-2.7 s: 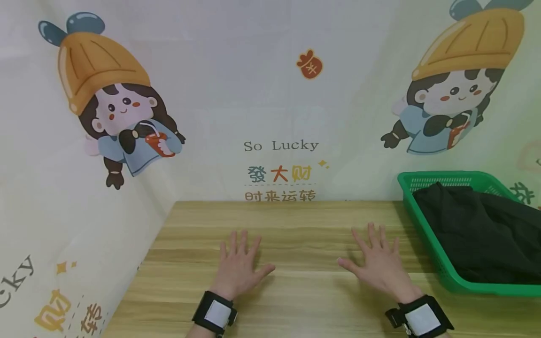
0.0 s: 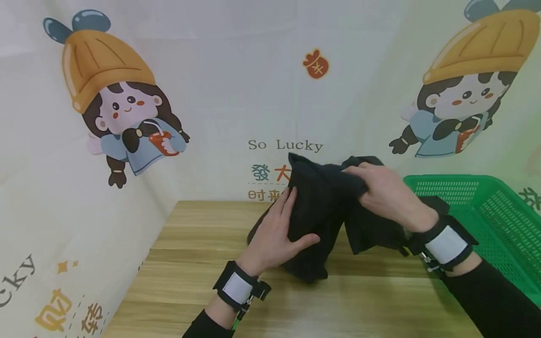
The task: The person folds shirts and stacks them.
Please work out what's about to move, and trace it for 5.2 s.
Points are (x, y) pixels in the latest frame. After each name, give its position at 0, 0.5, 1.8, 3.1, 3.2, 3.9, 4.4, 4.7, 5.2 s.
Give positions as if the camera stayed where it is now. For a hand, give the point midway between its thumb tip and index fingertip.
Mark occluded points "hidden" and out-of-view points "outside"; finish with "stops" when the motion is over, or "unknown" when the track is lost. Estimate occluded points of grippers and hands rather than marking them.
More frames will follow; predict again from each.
black shirt: (331, 208) (299, 257) (290, 267) (314, 209) (316, 218) (306, 254) (311, 261) (309, 261) (317, 264)
left hand: (298, 209) (285, 223) (239, 260) (195, 175) (199, 186) (260, 244) (260, 246) (275, 263) (286, 251)
right hand: (337, 178) (308, 224) (330, 237) (402, 161) (396, 167) (324, 237) (319, 228) (327, 246) (319, 275)

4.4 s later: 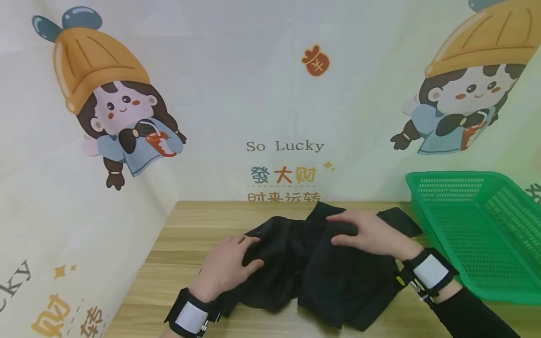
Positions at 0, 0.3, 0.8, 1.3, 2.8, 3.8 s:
black shirt: (309, 263) (308, 262) (316, 265) (302, 268) (304, 273) (305, 283)
left hand: (257, 247) (272, 264) (285, 252) (274, 234) (249, 276) (251, 249)
right hand: (318, 229) (327, 247) (318, 277) (315, 273) (323, 283) (334, 249)

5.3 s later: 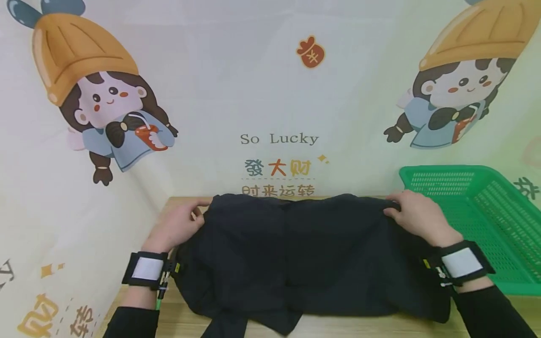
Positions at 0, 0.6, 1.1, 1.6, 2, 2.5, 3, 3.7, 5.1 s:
left hand: (205, 209) (221, 263) (221, 293) (236, 283) (229, 256) (277, 153) (265, 234) (224, 284) (222, 238)
right hand: (370, 206) (338, 271) (353, 293) (351, 284) (353, 285) (353, 285) (351, 286) (365, 300) (367, 254)

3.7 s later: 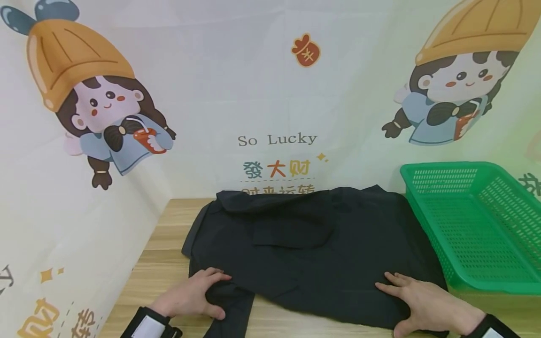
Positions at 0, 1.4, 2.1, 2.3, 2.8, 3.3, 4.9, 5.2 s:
black shirt: (314, 255) (307, 252) (309, 252) (308, 252) (308, 252) (307, 251) (305, 280) (307, 281)
left hand: (226, 285) (223, 239) (226, 305) (226, 292) (223, 252) (227, 205) (202, 282) (224, 249)
right hand: (368, 296) (369, 251) (355, 262) (356, 264) (357, 265) (365, 257) unknown

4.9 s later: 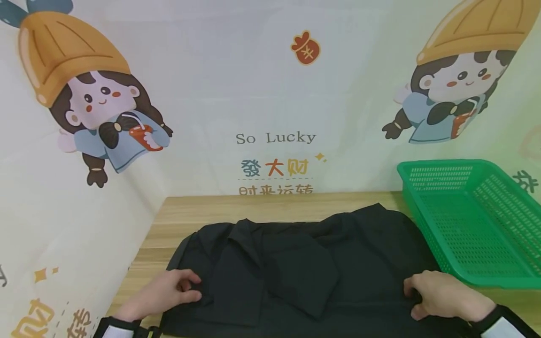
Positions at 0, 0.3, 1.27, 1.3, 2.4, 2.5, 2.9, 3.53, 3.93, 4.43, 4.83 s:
left hand: (201, 281) (223, 247) (232, 244) (232, 243) (222, 266) (222, 267) (219, 266) (216, 273) (214, 292) stops

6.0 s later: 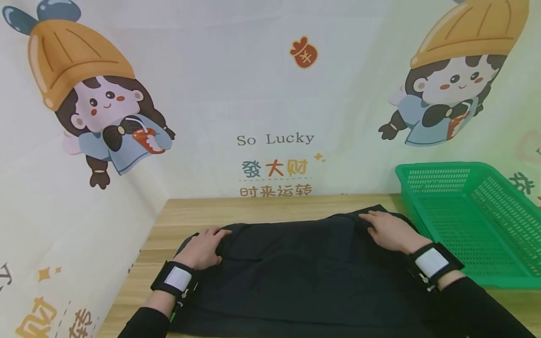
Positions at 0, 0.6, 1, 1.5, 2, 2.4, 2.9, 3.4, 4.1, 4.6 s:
black shirt: (306, 279) (305, 276) (302, 266) (305, 268) (305, 268) (305, 265) (305, 261) (305, 271) (303, 278) (305, 272)
left hand: (224, 238) (219, 225) (208, 209) (243, 222) (258, 214) (222, 188) (210, 182) (199, 214) (205, 261) (209, 259)
right hand: (351, 221) (359, 214) (369, 200) (357, 213) (358, 218) (364, 212) (371, 203) (379, 230) (377, 263) (370, 246)

